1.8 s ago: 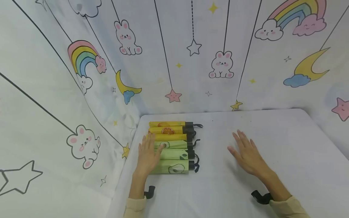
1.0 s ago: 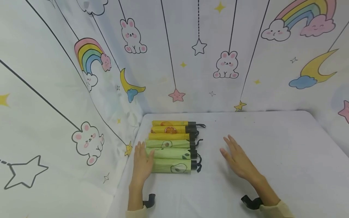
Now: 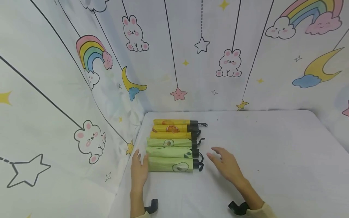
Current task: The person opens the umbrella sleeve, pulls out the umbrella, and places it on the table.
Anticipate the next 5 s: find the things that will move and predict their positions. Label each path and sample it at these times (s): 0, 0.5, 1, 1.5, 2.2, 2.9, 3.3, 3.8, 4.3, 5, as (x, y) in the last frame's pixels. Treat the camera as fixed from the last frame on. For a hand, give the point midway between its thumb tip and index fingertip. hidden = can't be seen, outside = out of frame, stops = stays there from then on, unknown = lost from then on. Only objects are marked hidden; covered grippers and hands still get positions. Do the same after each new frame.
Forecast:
black folded umbrella with yellow tip: (196, 164) (196, 164) (196, 164) (195, 164) (195, 163) (195, 163) (195, 163) (195, 163) (197, 162) (202, 161)
left hand: (142, 153) (142, 155) (142, 158) stops
right hand: (211, 152) (204, 157) (199, 160) (197, 163) (195, 164) (195, 163) (197, 161) (200, 160) (204, 159) (211, 158)

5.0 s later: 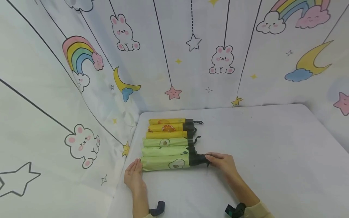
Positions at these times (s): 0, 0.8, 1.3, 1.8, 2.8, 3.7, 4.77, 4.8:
black folded umbrella with yellow tip: (198, 159) (203, 160) (206, 160) (210, 159) (215, 157) (224, 165) (228, 171) (227, 171)
right hand: (208, 156) (217, 156) (222, 157) (230, 155) (242, 154) (255, 162) (256, 169) (256, 169)

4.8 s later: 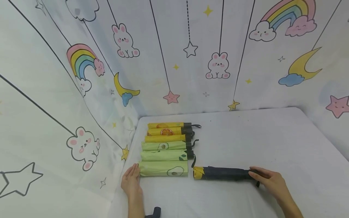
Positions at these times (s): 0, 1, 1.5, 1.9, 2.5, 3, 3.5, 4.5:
left hand: (135, 167) (132, 164) (134, 162) (134, 159) (135, 158) (138, 155) (138, 152) (139, 152)
right hand: (253, 171) (236, 158) (224, 154) (216, 154) (206, 150) (200, 151) (194, 150) (190, 156)

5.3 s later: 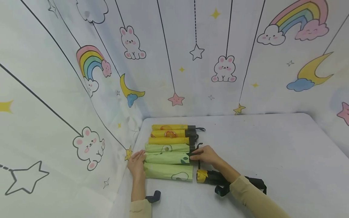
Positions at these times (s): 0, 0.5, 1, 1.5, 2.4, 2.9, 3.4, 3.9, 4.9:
black folded umbrella with red tip: (193, 157) (193, 156) (193, 155) (195, 155) (198, 155) (200, 155) (202, 156) (203, 155) (206, 156)
right hand: (192, 157) (193, 155) (195, 154) (198, 153) (204, 153) (207, 153) (210, 154) (212, 153) (217, 154)

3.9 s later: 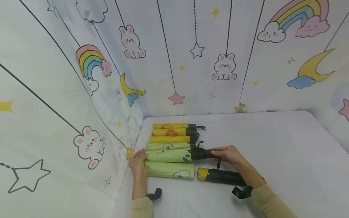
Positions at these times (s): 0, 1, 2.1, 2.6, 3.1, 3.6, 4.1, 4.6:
black folded umbrella with red tip: (204, 154) (206, 154) (210, 154) (212, 154) (213, 154) (215, 154) (218, 154) (223, 156)
right hand: (212, 151) (218, 152) (226, 152) (231, 152) (235, 152) (239, 153) (245, 154) (249, 156)

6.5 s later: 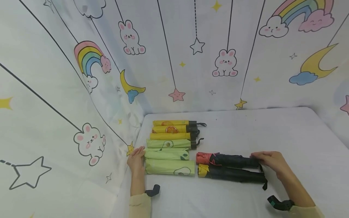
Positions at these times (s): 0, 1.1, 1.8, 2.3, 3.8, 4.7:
left hand: (141, 150) (140, 144) (142, 140) (144, 138) (146, 139) (146, 140)
right hand: (255, 155) (232, 140) (218, 136) (210, 136) (194, 142) (194, 148)

